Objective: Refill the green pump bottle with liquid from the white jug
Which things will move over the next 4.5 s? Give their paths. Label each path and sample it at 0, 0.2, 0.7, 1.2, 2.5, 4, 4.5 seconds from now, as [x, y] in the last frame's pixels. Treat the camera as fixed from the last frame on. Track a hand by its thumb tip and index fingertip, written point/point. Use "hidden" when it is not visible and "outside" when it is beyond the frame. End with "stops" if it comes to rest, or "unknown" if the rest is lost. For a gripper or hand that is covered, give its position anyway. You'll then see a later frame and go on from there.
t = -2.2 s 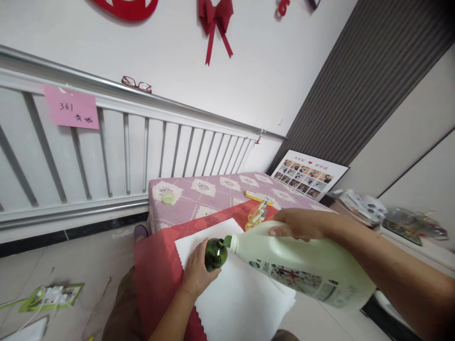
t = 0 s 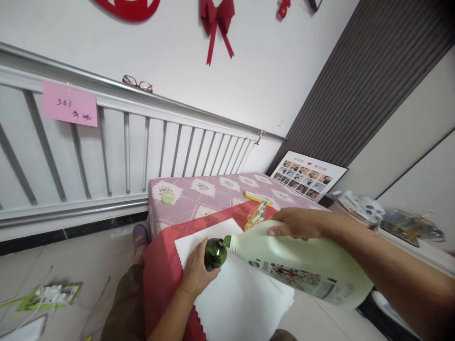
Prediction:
white plastic jug: [301, 261] [301, 262] [300, 262] [301, 261] [299, 265] [232, 233] [232, 229]
right hand: [266, 234]/[277, 234] [267, 234]/[277, 234] [266, 234]/[277, 234] [266, 234]/[278, 234] [269, 237]/[280, 237] [253, 247]/[249, 241] [258, 263]/[254, 256]

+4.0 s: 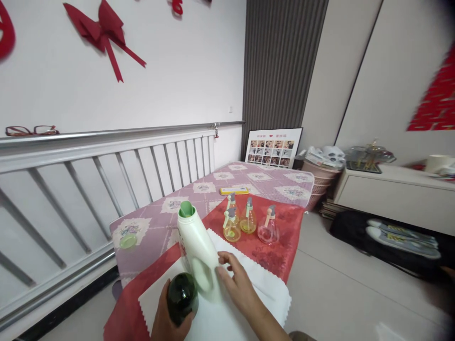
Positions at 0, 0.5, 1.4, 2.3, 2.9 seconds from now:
dark green bottle: [182, 296] [182, 294] [195, 323] outside outside
black pump head with tube: hidden [235, 264] [248, 284] [203, 313] [206, 320]
left hand: [183, 305]/[166, 280] [184, 306]/[167, 279] outside/[175, 299] outside/[192, 319] outside/[193, 319]
right hand: [218, 264]/[216, 256] [238, 273]/[233, 266] [245, 291]/[243, 274] [203, 333]/[197, 307] outside/[200, 316]

